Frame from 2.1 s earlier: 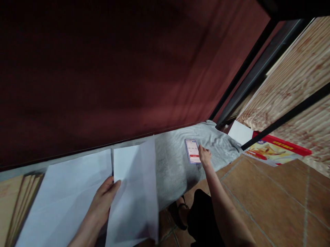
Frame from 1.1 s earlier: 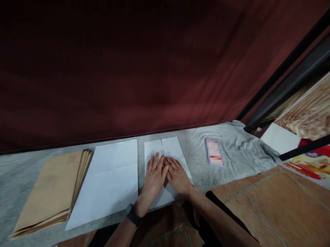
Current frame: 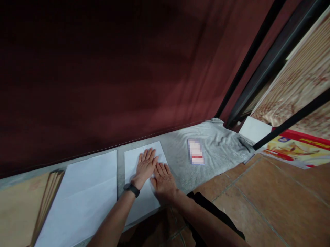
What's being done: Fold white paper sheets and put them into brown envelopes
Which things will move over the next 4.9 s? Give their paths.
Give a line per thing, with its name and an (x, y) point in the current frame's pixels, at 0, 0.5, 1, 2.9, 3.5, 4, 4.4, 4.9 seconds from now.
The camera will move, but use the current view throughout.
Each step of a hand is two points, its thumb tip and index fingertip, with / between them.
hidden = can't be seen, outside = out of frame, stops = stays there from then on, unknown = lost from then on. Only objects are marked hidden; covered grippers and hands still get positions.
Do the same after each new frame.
white paper sheet: (146, 178) (147, 177) (148, 173) (147, 168) (147, 167) (149, 171) stops
left hand: (156, 158)/(155, 150) (147, 165)/(143, 156) (150, 207)/(159, 191) (132, 176)/(132, 183) (130, 174)/(131, 177) (129, 179)/(128, 180) (129, 178)/(127, 178) (129, 178)/(126, 178)
right hand: (151, 179)/(154, 166) (161, 174)/(164, 161) (171, 179)/(163, 171) (166, 159)/(167, 162) (165, 158)/(167, 159) (166, 160)/(168, 162) (167, 160)/(169, 160) (147, 173)/(147, 162)

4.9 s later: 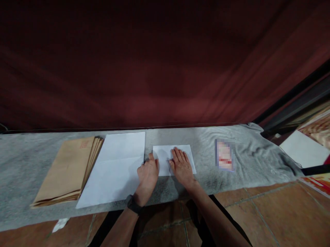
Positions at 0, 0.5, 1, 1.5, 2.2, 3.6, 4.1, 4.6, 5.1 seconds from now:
left hand: (155, 161)/(151, 160) (178, 159)/(173, 149) (166, 159)/(161, 149) (172, 163)/(173, 151) (166, 165)/(162, 153) (177, 184)/(175, 168) (177, 185)/(174, 169) (177, 179)/(176, 164) (165, 175)/(165, 161)
right hand: (171, 161)/(172, 151) (174, 162)/(172, 151) (186, 157)/(188, 147) (170, 159)/(171, 149) (183, 161)/(186, 150) unknown

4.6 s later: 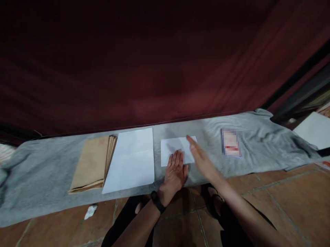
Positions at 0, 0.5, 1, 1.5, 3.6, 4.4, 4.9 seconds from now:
left hand: (185, 168)/(183, 154) (173, 165)/(173, 152) (177, 152)/(178, 142) (171, 152)/(167, 142) (184, 162)/(186, 170) (183, 168)/(185, 155) (178, 165)/(175, 152)
right hand: (186, 154)/(184, 144) (193, 157)/(194, 145) (176, 148)/(175, 141) (192, 148)/(194, 139) (196, 154)/(194, 145) (179, 162)/(180, 150) (192, 158)/(193, 146)

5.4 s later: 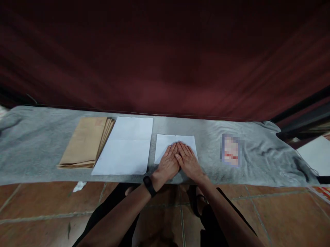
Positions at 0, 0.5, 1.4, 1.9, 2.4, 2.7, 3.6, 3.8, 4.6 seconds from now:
white paper sheet: (176, 149) (175, 149) (175, 149) (175, 149) (175, 149) (176, 149) (177, 149) (183, 140) (179, 152)
left hand: (179, 160)/(182, 148) (180, 162)/(177, 147) (170, 151)/(170, 140) (166, 150)/(166, 139) (172, 148)/(174, 138) (169, 148)/(168, 138) (167, 148)/(165, 138) (169, 148)/(168, 135) (162, 165)/(174, 160)
right hand: (177, 156)/(176, 144) (185, 154)/(186, 143) (178, 151)/(179, 141) (192, 150)/(194, 141) (175, 149)/(176, 140) (182, 149)/(184, 139) (191, 150)/(192, 153) (197, 149)/(197, 149) (205, 158)/(202, 156)

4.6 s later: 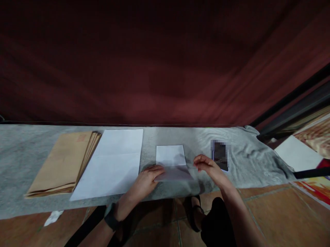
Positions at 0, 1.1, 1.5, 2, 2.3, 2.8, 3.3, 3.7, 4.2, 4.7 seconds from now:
white paper sheet: (172, 163) (171, 156) stops
left hand: (154, 178)/(167, 172) (158, 159)/(159, 164) (158, 161)/(157, 167) (159, 159)/(157, 162) (159, 158)/(156, 160) (159, 158)/(155, 157) (162, 157)/(160, 155) (172, 166)/(168, 152) (162, 166)/(160, 154) (168, 173)/(170, 158)
right hand: (197, 167)/(194, 165) (182, 157)/(183, 162) (183, 160)/(183, 166) (183, 159)/(184, 162) (183, 159)/(186, 159) (176, 156)/(176, 150) (165, 165)/(164, 153) (169, 166)/(167, 154) (182, 163)/(182, 152) (165, 171)/(166, 156)

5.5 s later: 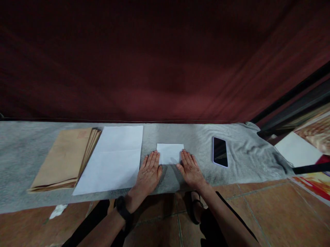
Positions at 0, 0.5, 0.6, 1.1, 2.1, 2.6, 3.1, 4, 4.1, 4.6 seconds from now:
white paper sheet: (171, 154) (170, 153) (170, 153) (171, 153) (162, 150) (169, 155) stops
left hand: (159, 167)/(159, 154) (168, 160)/(170, 148) (167, 159)/(169, 148) (166, 160)/(162, 147) (161, 150)/(166, 149) (158, 160)/(156, 153) (155, 161)/(153, 154) (165, 168)/(159, 155) (162, 165)/(157, 153) (166, 161)/(169, 149)
right hand: (178, 165)/(181, 153) (167, 158)/(169, 148) (168, 158)/(170, 148) (183, 154)/(185, 146) (175, 154)/(175, 151) (182, 153)/(181, 145) (160, 170)/(160, 158) (177, 166)/(178, 153) (178, 164)/(180, 152) (169, 160)/(170, 150)

